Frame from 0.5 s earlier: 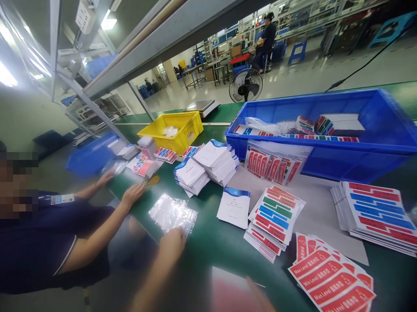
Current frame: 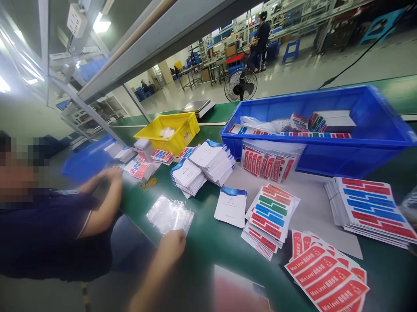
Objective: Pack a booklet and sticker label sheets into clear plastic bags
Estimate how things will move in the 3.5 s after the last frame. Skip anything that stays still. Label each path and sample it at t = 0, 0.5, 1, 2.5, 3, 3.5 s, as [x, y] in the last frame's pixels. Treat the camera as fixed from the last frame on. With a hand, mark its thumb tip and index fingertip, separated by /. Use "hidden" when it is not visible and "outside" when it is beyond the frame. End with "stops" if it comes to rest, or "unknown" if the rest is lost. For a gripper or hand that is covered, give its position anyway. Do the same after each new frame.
booklet and red sticker sheet bundle: hidden [243, 280] [241, 283] hidden hidden outside
clear plastic bag: [171, 216] [230, 249] [241, 257] [196, 227] [218, 250] [216, 253]
left hand: [181, 237]/[183, 242] [232, 287]/[228, 296] [241, 296]/[241, 302] [202, 240]/[203, 248] [230, 270]/[231, 277] [232, 277]/[234, 284]

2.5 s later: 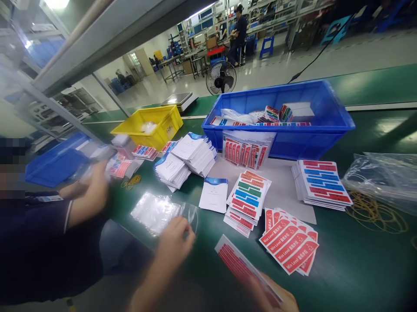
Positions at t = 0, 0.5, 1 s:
clear plastic bag: [180, 217] [202, 235] [201, 238]
left hand: [186, 229]/[187, 236] [214, 251]/[215, 257] [216, 257]/[218, 263]

